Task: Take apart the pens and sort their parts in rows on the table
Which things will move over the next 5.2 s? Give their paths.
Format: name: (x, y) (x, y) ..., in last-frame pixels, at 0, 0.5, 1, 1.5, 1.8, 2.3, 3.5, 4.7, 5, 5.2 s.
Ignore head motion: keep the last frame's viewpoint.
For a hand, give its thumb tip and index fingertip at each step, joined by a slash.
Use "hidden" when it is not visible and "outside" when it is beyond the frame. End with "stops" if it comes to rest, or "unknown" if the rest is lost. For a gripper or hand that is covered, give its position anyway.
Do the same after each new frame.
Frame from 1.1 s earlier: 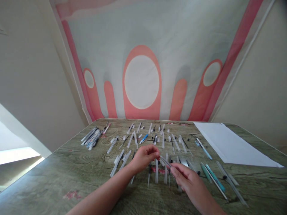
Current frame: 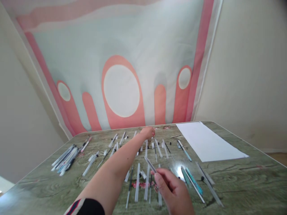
translucent gel pen: (153, 168) (151, 169) (150, 170) (161, 163) (155, 177) (139, 169) (139, 168) (141, 170) (141, 170) (156, 179)
left hand: (155, 135)/(154, 133) (154, 135)/(153, 133) (153, 134)/(152, 132) (155, 134)/(155, 134) (149, 167)/(156, 168) (134, 163)/(140, 161) (139, 168)/(143, 167) (139, 173)/(144, 171) (139, 167)/(144, 169) (149, 182)/(152, 189)
right hand: (156, 175)/(151, 176) (155, 176)/(151, 180) (154, 177)/(150, 182) (165, 168)/(157, 170) (157, 173)/(152, 180) (148, 186)/(145, 197) (147, 186)/(145, 200) (145, 195)/(145, 212) (145, 191)/(147, 205) (153, 179)/(153, 175)

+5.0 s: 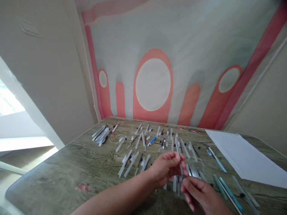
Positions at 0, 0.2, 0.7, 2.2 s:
translucent gel pen: (180, 159) (197, 173) (212, 177) (216, 179)
left hand: (181, 157)/(184, 160) (193, 173)/(192, 180) (192, 176)/(192, 174) (191, 171)/(189, 175)
right hand: (186, 179)/(185, 192) (195, 172)/(191, 168) (204, 167)/(215, 194) (208, 171)/(214, 194)

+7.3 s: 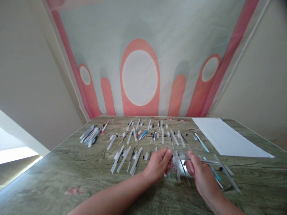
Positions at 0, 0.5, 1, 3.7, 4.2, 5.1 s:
translucent gel pen: (194, 159) (195, 160) (196, 155) (167, 124) stops
left hand: (171, 151)/(170, 163) (177, 156)/(174, 156) (174, 157)/(172, 159) (184, 173)/(182, 169) (164, 143)/(165, 146) (175, 164)/(178, 165)
right hand: (191, 154)/(196, 173) (191, 153)/(197, 172) (189, 151)/(185, 160) (164, 121)/(165, 120) (165, 146)/(163, 144) unknown

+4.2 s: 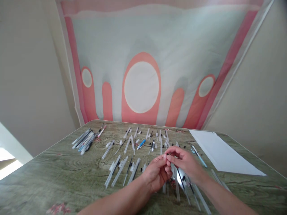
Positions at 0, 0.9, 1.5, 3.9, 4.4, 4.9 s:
left hand: (167, 156)/(167, 159) (177, 180)/(180, 181) (177, 179)/(179, 177) (200, 178)/(203, 176) (199, 181)/(206, 182) (198, 180)/(203, 179)

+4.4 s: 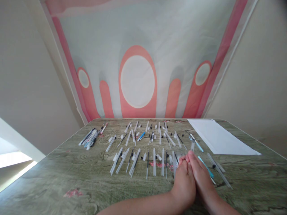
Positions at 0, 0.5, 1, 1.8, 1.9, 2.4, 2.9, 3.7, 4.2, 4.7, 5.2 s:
translucent gel pen: (192, 151) (193, 151) (192, 151) (192, 151) (190, 150) (193, 150) (193, 151) (202, 149) (190, 157) (191, 155) (194, 144)
left hand: (191, 162)/(197, 162) (190, 161)/(195, 161) (193, 160)/(197, 162) (190, 160)/(195, 161) (190, 159)/(193, 162) (193, 158)/(193, 168) (193, 164)/(199, 167) (181, 157)/(180, 152) (174, 119)/(172, 119) (178, 122)/(176, 120) (182, 148)/(181, 141)

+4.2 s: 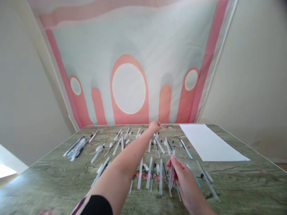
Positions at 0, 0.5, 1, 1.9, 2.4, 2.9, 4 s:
translucent gel pen: (172, 168) (173, 167) (177, 154) (158, 175) (159, 178) (157, 174) (165, 166)
left hand: (163, 126)/(161, 125) (168, 128)/(166, 126) (164, 159)/(165, 150) (150, 156)/(152, 155) (148, 159)/(150, 161) (149, 158)/(149, 161) unknown
right hand: (172, 157)/(167, 167) (174, 154)/(169, 166) (180, 154)/(179, 153) (158, 171)/(154, 174) (156, 174)/(154, 178) (156, 172)/(154, 178) (166, 166)/(161, 172)

